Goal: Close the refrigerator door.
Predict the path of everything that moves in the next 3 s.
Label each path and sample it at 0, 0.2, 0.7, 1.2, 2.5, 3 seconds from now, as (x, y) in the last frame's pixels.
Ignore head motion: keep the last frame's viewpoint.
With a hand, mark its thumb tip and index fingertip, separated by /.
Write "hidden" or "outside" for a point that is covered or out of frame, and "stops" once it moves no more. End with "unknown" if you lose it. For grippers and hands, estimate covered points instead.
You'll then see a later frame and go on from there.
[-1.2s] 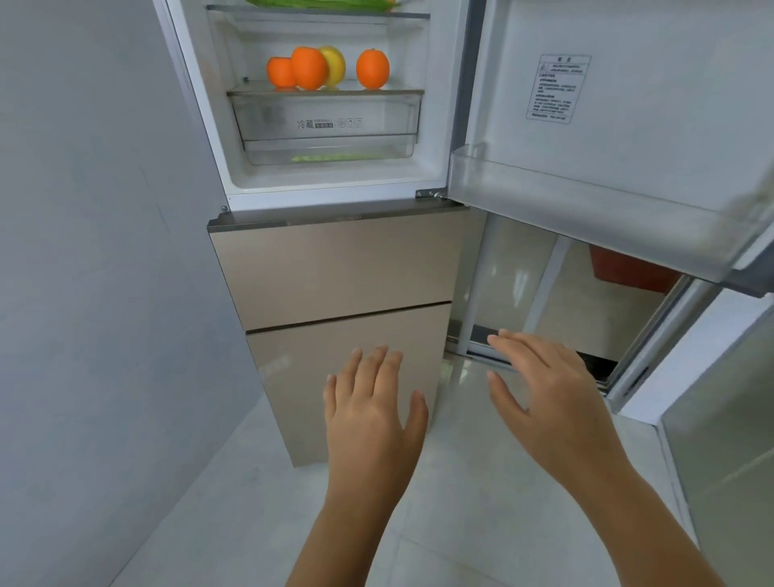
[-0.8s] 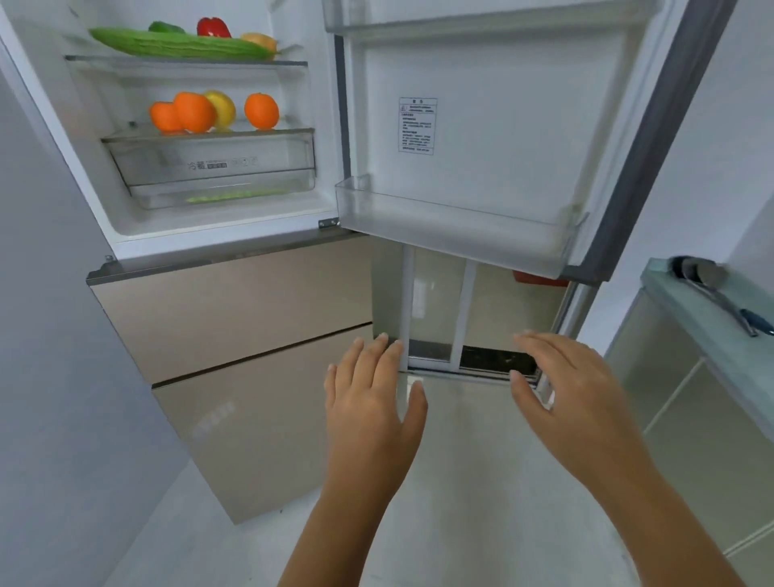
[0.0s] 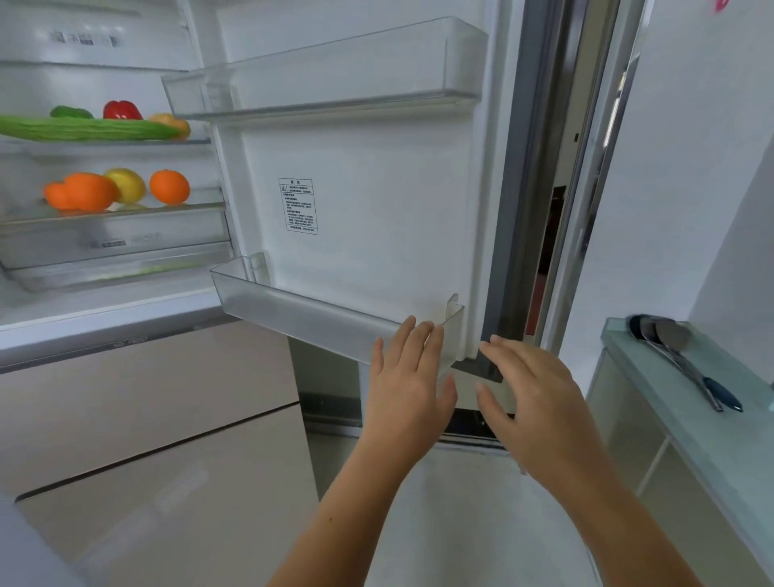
upper refrigerator door: (363, 163) (363, 163) (313, 178) (198, 187) (57, 159) (84, 165)
left hand: (447, 373)/(436, 333) (437, 380)/(428, 337) (302, 436)/(297, 383) (71, 486)/(65, 426) outside outside
right hand: (478, 378)/(483, 349) (467, 392)/(475, 354) (324, 452)/(329, 400) (33, 560)/(50, 492) outside outside

